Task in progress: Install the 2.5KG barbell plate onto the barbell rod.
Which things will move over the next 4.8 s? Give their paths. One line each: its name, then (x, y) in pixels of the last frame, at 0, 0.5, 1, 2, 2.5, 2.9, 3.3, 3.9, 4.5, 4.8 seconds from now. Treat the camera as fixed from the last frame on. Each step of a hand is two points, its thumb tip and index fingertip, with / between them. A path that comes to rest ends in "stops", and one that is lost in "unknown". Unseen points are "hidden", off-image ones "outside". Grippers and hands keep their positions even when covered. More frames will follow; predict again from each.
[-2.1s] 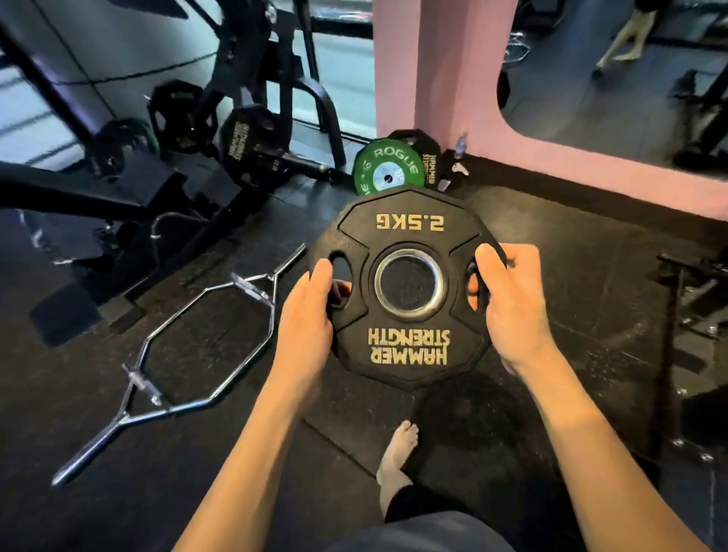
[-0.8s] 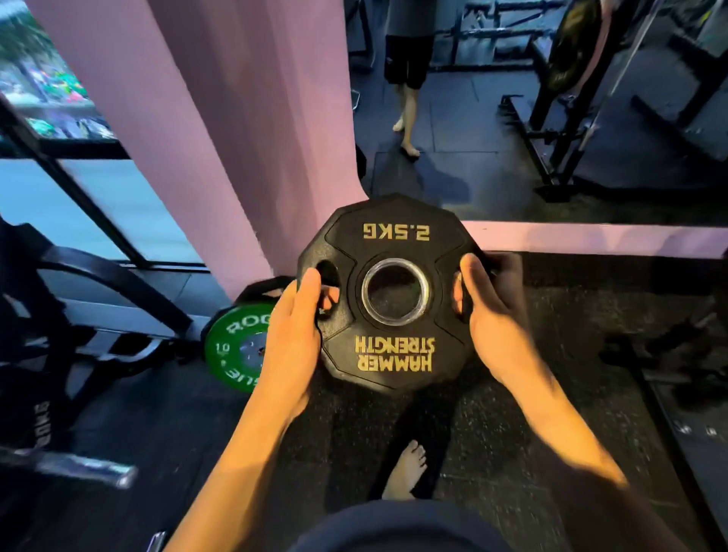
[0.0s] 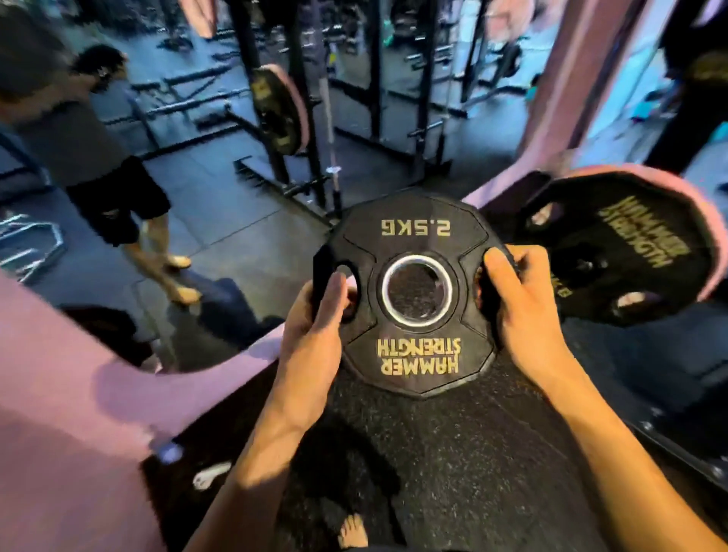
black 2.5KG weight plate: (415, 291) (598, 139) outside outside outside outside outside hidden hidden hidden
left hand: (347, 273)/(368, 282) (531, 89)/(547, 107) outside outside outside outside outside (627, 137)/(622, 148) (493, 339)/(480, 342) (471, 376)/(464, 368)
right hand: (490, 251)/(491, 260) outside outside outside outside outside outside outside (607, 412)/(588, 411) (519, 551)/(508, 541)

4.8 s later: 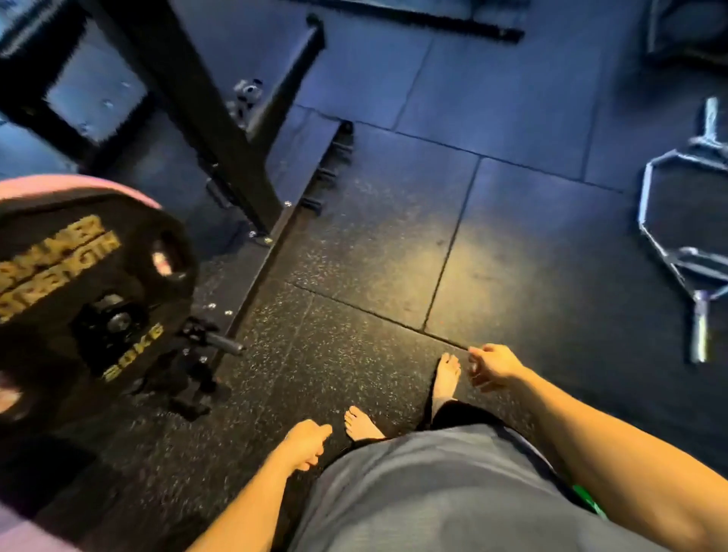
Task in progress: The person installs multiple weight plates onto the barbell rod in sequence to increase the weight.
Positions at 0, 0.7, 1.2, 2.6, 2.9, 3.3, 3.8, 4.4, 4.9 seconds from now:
left hand: (327, 428)/(321, 443) (505, 273)/(503, 280) (533, 158)/(535, 157) outside outside outside outside outside (222, 12)/(226, 10)
right hand: (470, 353)/(473, 365) (665, 323)/(672, 328) (664, 199)/(669, 205) outside outside outside outside outside outside

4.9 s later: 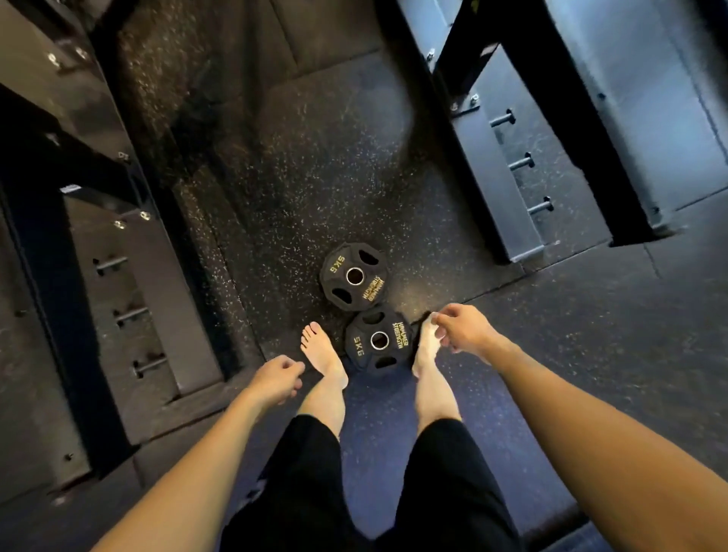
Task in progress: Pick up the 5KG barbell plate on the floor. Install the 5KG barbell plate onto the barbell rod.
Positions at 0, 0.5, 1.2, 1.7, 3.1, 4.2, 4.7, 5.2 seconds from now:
black 5KG weight plate: (355, 277) (355, 277) (352, 277) (346, 256) hidden hidden hidden hidden
left hand: (303, 360)/(303, 371) (336, 303)/(336, 309) (334, 297)/(330, 301) (307, 282)/(300, 275) unknown
right hand: (434, 314)/(433, 325) (387, 254)/(395, 258) (377, 268)/(379, 265) (393, 255)/(392, 247) unknown

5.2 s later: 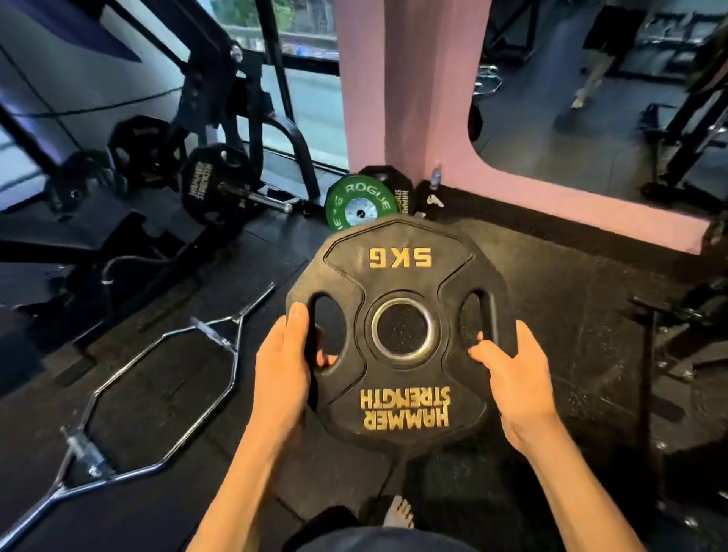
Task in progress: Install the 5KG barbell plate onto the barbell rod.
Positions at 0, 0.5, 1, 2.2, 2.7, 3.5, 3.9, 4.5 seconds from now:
black 5KG weight plate: (402, 330) (396, 153) (413, 95) (561, 36) outside outside outside outside
left hand: (302, 300)/(320, 332) (343, 126)/(354, 147) (377, 68)/(385, 84) (560, 9)/(554, 25) outside outside outside outside
right hand: (469, 341)/(473, 328) (436, 168)/(443, 155) (444, 117)/(447, 104) (573, 49)/(576, 41) outside outside outside outside

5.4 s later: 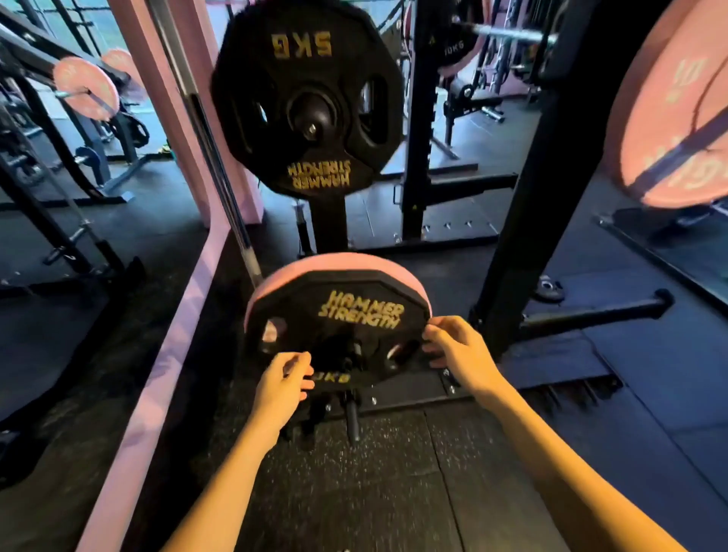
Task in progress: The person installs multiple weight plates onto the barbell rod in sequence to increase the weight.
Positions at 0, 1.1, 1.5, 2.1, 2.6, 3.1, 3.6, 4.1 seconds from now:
left hand: (309, 367)/(312, 370) outside outside outside outside outside outside outside
right hand: (431, 340)/(430, 338) outside outside outside outside outside outside outside

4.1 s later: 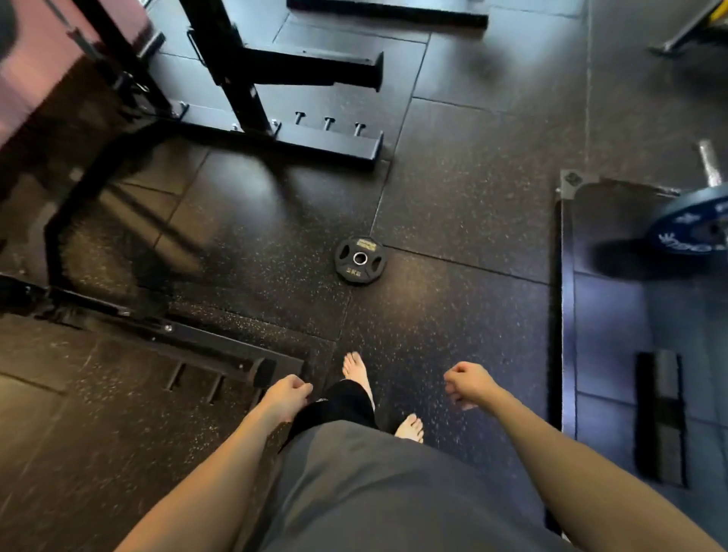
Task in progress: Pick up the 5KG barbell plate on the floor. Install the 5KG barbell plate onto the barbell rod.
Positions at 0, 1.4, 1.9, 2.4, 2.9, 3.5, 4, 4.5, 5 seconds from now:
black 5KG weight plate: (359, 259) (360, 261) (360, 261) (346, 215) (305, 111) (247, 94) (258, 380) outside hidden
left hand: (309, 386)/(307, 395) (344, 252)/(336, 250) (341, 259)/(337, 258) (323, 217)/(321, 213) (265, 115)/(265, 117) (185, 153)/(211, 143) outside/(272, 526) unknown
right hand: (452, 381)/(452, 384) (376, 265)/(387, 272) (379, 262)/(386, 268) (370, 212)/(372, 219) (341, 93)/(344, 104) (268, 32)/(283, 66) (213, 260)/(206, 298) outside unknown

